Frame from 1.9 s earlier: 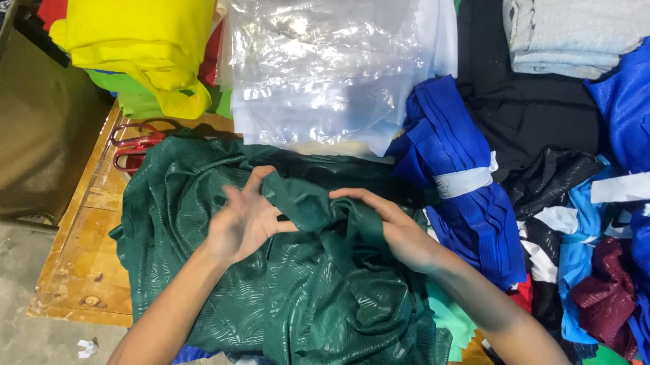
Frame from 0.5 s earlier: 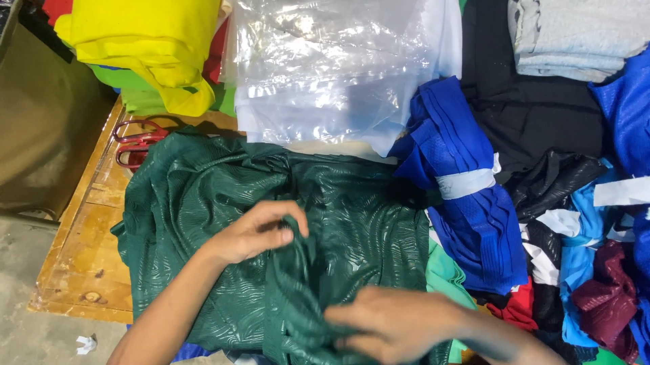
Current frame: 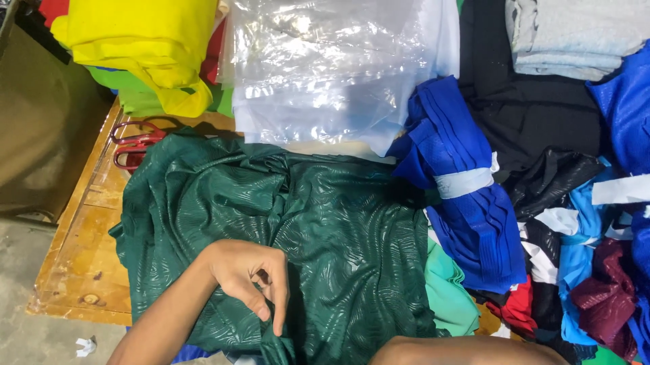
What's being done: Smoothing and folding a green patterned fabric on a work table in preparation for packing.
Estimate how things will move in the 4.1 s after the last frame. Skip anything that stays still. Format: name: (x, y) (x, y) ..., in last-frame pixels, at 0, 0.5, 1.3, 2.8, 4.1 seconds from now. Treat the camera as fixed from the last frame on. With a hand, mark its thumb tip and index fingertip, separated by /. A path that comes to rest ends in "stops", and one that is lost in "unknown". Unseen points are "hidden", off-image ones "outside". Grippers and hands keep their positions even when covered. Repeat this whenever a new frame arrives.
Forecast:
green patterned fabric piece: (279, 343) (290, 327) (341, 264) stops
left hand: (268, 322)/(280, 329) (284, 278)/(287, 292) (287, 204)/(296, 170) (285, 195)/(302, 190) (304, 260)/(322, 202)

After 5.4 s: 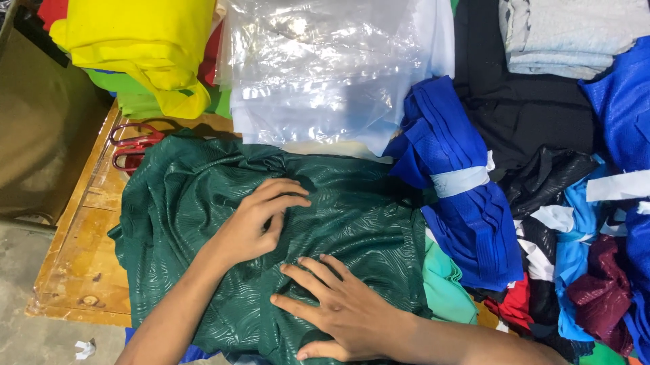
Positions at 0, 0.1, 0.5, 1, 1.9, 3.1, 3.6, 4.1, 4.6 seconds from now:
green patterned fabric piece: (193, 228) (193, 228) (193, 228) (189, 235) (225, 246) (213, 240) (230, 233) (299, 249) (320, 251)
left hand: (274, 213)/(309, 207) (266, 208)/(299, 203) (255, 194)/(270, 164) (248, 175)/(258, 164) (191, 159)/(205, 153) (193, 127)/(208, 117) (168, 175)/(200, 166) (327, 167)/(320, 175) (316, 206)/(319, 174)
right hand: (297, 359)/(274, 302) (299, 364)/(273, 303) (308, 290)/(295, 246) (320, 259)/(319, 228) (321, 258)/(318, 227) (320, 257)/(318, 224) (319, 257)/(317, 224) (346, 224)/(340, 216) (391, 183)/(391, 183)

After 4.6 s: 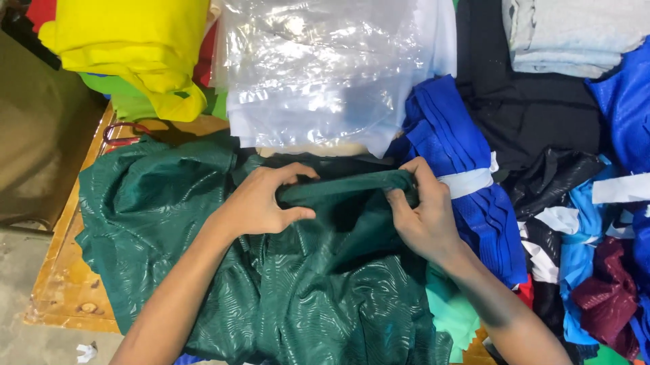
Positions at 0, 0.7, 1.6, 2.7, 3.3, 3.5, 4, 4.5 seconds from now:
green patterned fabric piece: (320, 259) (310, 259) (327, 264) (323, 301) (336, 277) (335, 271) (340, 261) (340, 260)
left hand: (315, 211)/(317, 177) (277, 159)/(271, 178) (296, 224)/(328, 197) (303, 241)/(342, 218) (287, 201)/(303, 186) (284, 193)/(294, 165) (280, 177)/(296, 179) (281, 182)/(285, 166)
right hand: (392, 186)/(392, 186) (366, 323)/(364, 315) (339, 258)/(335, 187) (336, 270)/(325, 241) (367, 227)/(357, 220) (378, 197)/(371, 184) (393, 184)/(396, 182) (379, 212)/(374, 179)

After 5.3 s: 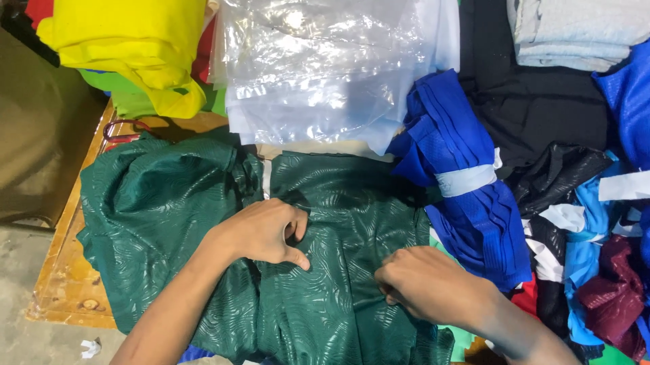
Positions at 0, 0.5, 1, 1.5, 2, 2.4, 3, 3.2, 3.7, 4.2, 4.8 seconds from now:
green patterned fabric piece: (168, 228) (168, 228) (168, 228) (168, 228) (168, 228) (168, 228) (168, 228) (168, 228) (168, 228) (168, 228) (196, 243)
left hand: (309, 272)/(293, 243) (304, 257)/(290, 248) (299, 313)/(282, 312) (305, 316)/(281, 321) outside/(269, 347) (261, 312)/(250, 304) (316, 210)/(311, 166) (312, 205)/(309, 164) (330, 227)/(337, 180) (268, 185)/(275, 186) (201, 142)/(208, 143)
right hand: (398, 289)/(397, 301) (355, 319)/(369, 289) (336, 340)/(345, 299) (337, 333)/(343, 298) (340, 335)/(344, 299) (337, 327)/(344, 286) (334, 243)/(368, 177) (334, 240)/(367, 178) (334, 236)/(353, 180) stops

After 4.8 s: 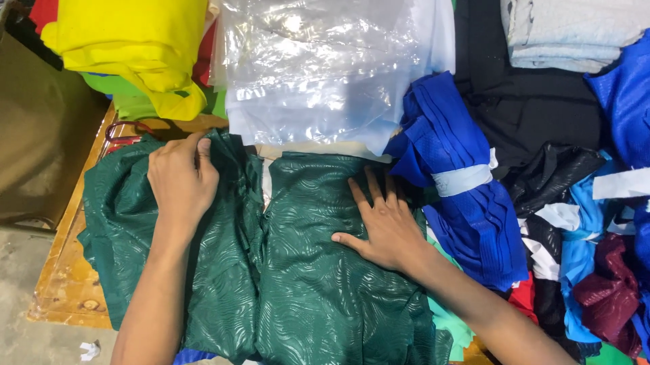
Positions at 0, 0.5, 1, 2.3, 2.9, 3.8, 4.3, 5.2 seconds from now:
green patterned fabric piece: (198, 238) (203, 236) (210, 248) (296, 202) (298, 202) (316, 208) (335, 249) (306, 262)
left hand: (202, 143)/(208, 144) (160, 136)/(195, 129) (217, 182)/(235, 176) (250, 170)/(265, 162) (260, 200)/(261, 159) (248, 166)/(249, 160) (269, 277)/(279, 272) (281, 248)/(304, 232)
right hand: (333, 239)/(352, 183) (333, 237)/(352, 182) (335, 227)/(346, 195) (404, 146)/(391, 145) (389, 232)/(382, 211) (389, 188)/(371, 201) (386, 207)/(353, 189) (355, 227)/(340, 219)

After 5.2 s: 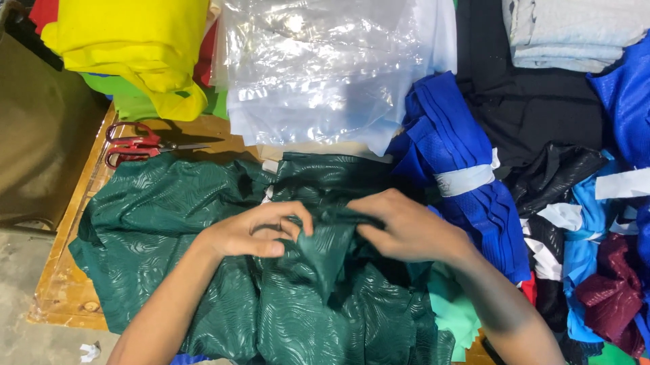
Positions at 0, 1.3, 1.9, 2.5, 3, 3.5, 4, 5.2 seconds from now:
green patterned fabric piece: (310, 264) (328, 288) (309, 282) (303, 278) (285, 289) (289, 291) (288, 289) (323, 244)
left hand: (283, 249)/(306, 233) (291, 238)/(301, 237) (312, 240)/(324, 194) (278, 203)/(289, 174) (270, 229)/(282, 211) (311, 235)/(315, 236) (284, 213)/(291, 215) (288, 198)/(313, 215)
right hand: (358, 228)/(343, 220) (362, 261)/(358, 223) (328, 245)/(306, 205) (320, 266)/(322, 242) (316, 305)/(314, 281) (322, 297)/(321, 289) (322, 310)/(292, 288) (363, 207)/(368, 145)

